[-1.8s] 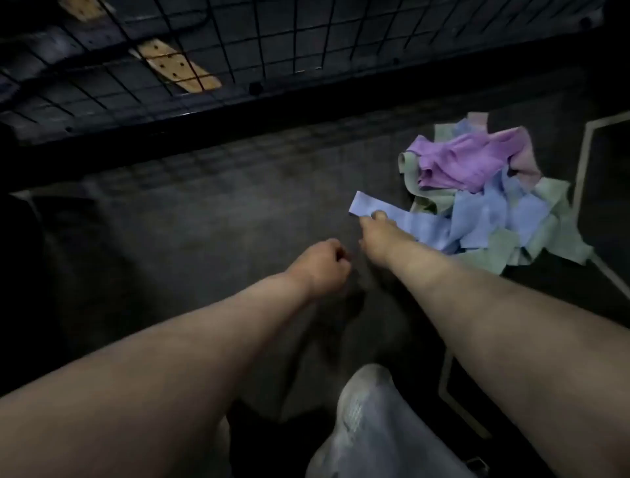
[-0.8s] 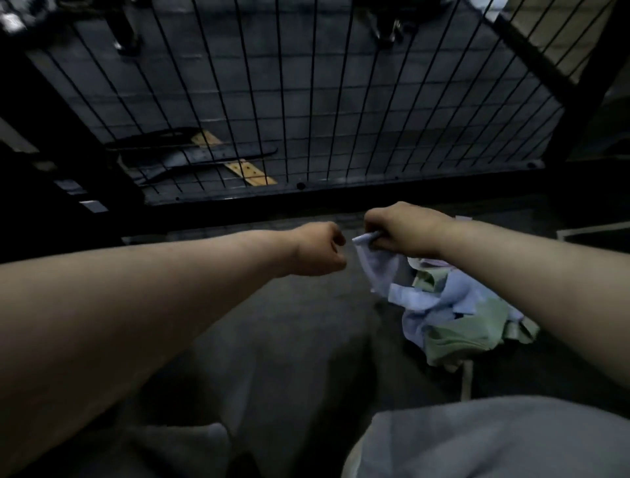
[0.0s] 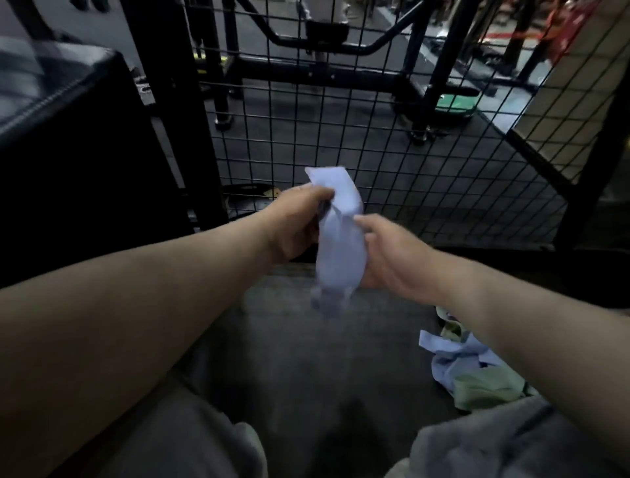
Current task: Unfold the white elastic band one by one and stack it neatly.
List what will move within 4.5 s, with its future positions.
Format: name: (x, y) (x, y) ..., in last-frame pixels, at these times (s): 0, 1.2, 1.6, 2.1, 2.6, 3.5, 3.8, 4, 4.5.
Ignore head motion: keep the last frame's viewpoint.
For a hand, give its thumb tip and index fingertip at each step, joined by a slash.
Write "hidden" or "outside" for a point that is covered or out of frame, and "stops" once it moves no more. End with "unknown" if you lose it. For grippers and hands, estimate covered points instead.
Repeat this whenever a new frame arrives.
pale blue-white elastic band: (339, 241) (320, 282) (330, 287) (328, 293) (334, 292) stops
pale blue-white elastic band: (450, 346) (450, 346) (450, 346) (450, 346) (421, 331) (367, 213) (378, 225) (396, 207) (368, 205)
left hand: (334, 196)/(341, 200) (268, 274)/(269, 271) (288, 279)/(290, 274) (293, 295)/(285, 289) (325, 294)/(329, 289) (378, 230)/(380, 235) (348, 256)/(351, 261) (319, 241)/(318, 240) (279, 203)/(279, 197)
right hand: (355, 221)/(327, 243) (374, 274)/(377, 271) (374, 284)/(372, 281) (413, 327)/(406, 307) (402, 316)/(399, 311) (400, 155)/(388, 162) (439, 177)/(425, 175) (469, 167)/(456, 164) (446, 199)/(442, 188)

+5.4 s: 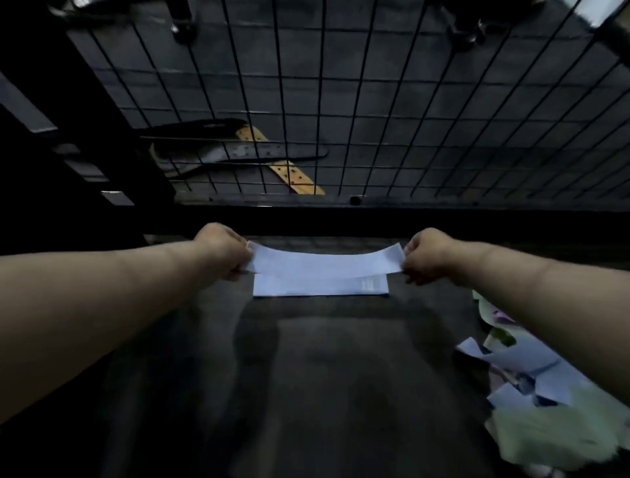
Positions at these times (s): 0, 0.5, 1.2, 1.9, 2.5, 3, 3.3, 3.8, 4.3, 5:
pale blue-white elastic band: (323, 265) (325, 281) (320, 283) (333, 286) (314, 288) stops
pale blue-white elastic band: (519, 357) (519, 357) (519, 357) (519, 357) (523, 365) (551, 353) (540, 321) (480, 288) (406, 274) (314, 275)
left hand: (247, 258)/(249, 253) (265, 277)/(262, 276) (252, 279)/(248, 280) (300, 273)/(286, 258) (518, 366)/(511, 348) (532, 360)/(527, 355) (510, 318)/(513, 314) (437, 305)/(448, 271) (349, 273)/(347, 274) (252, 267)/(250, 265)
right hand: (408, 270)/(406, 270) (394, 288)/(392, 287) (380, 282)/(388, 281) (409, 290)/(419, 292) (534, 369)/(517, 338) (559, 343)/(559, 338) (561, 353)/(564, 332) (534, 301)/(525, 295) (477, 276)/(475, 278) (376, 268)/(379, 265)

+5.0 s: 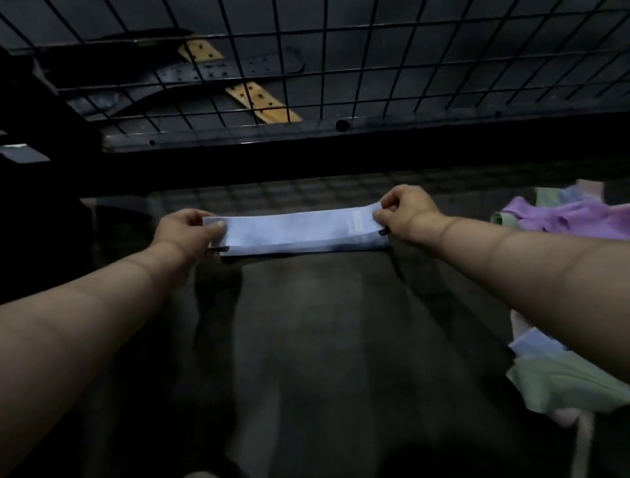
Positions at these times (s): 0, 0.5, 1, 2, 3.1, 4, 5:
pale blue-white elastic band: (298, 228) (305, 239) (310, 238) (299, 237) (311, 239) stops
pale blue-white elastic band: hidden hidden hidden hidden (590, 312) outside (500, 219)
left hand: (223, 226)/(218, 224) (234, 232)/(229, 217) (247, 256)/(246, 221) (229, 241)/(221, 246) (603, 325)/(608, 329) (615, 236)/(607, 236) (408, 177)/(424, 182)
right hand: (376, 211)/(380, 208) (380, 227)/(383, 214) (373, 251)/(371, 214) (376, 218)/(389, 218) (607, 320)/(582, 295) outside/(615, 250) (595, 244)/(582, 241)

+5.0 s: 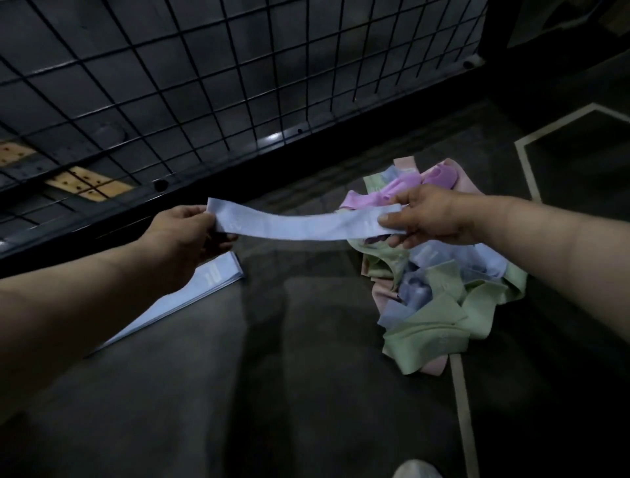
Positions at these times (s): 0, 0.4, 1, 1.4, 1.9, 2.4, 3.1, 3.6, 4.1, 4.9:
pale blue-white elastic band: (303, 227) (262, 298) (200, 307) (115, 314) (140, 294) (159, 300) (162, 299) (160, 302) (162, 301) (165, 300)
left hand: (213, 219)/(226, 218) (176, 320)/(187, 322) (185, 330)/(183, 327) (77, 332)/(88, 342) (64, 319)/(59, 322) (79, 322)/(79, 315) (109, 345)/(101, 304) (115, 341)/(107, 306) (131, 331)/(120, 302) (70, 336)/(67, 340)
right hand: (380, 221)/(377, 220) (327, 243)/(330, 243) (201, 249)/(208, 255) (185, 248)/(188, 257) (216, 246)/(217, 251) (221, 261)/(223, 253) (222, 291)/(205, 254) (204, 292)/(198, 266) (194, 295)/(188, 270) (233, 259)/(249, 261)

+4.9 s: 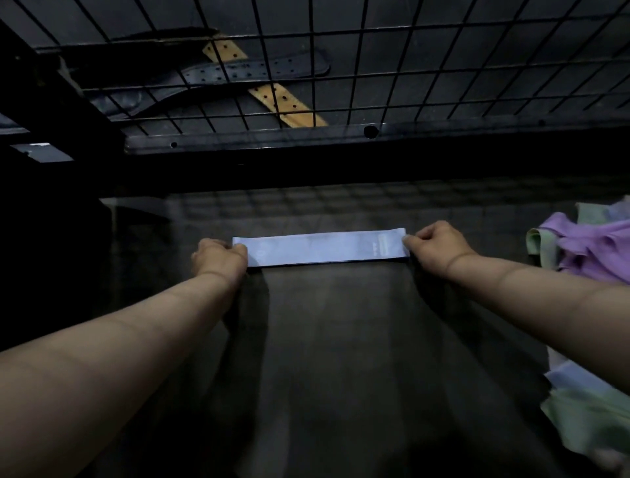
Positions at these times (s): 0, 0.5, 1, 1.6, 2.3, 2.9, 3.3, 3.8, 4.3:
left hand: (236, 244)/(228, 246) (242, 254)/(238, 252) (238, 245)/(236, 246) (316, 236)/(302, 209) (596, 347)/(595, 322) outside outside outside outside/(627, 209)
right hand: (402, 236)/(412, 244) (401, 241)/(403, 245) (399, 238)/(404, 240) (435, 284)/(438, 264) outside outside outside outside outside

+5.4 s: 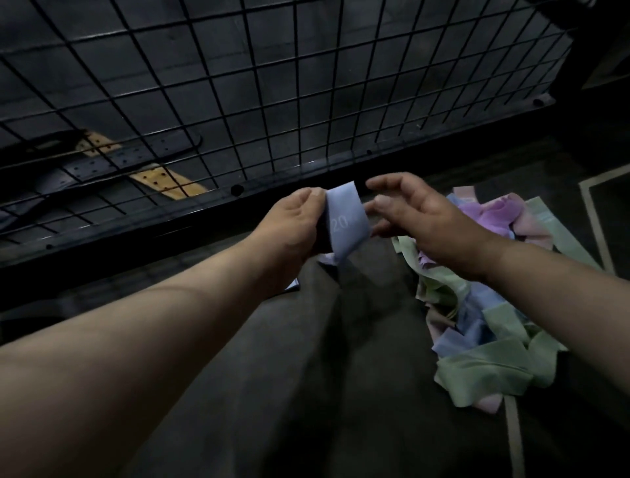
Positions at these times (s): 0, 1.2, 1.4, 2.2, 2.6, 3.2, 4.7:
pale blue-white elastic band: (345, 223) (381, 229) (373, 270) (315, 262) (206, 304) (210, 303) (218, 299)
left hand: (320, 189)/(337, 201) (322, 275)/(326, 255) (331, 277)/(335, 262) (313, 319)/(324, 315) (136, 346)/(126, 341) (132, 321)/(121, 313) (135, 319)/(115, 322)
right hand: (375, 201)/(369, 194) (432, 179)/(420, 176) (403, 220)/(392, 204) (318, 177)/(312, 178) (286, 250)/(286, 242) (287, 272)/(282, 267) (295, 265)/(301, 264)

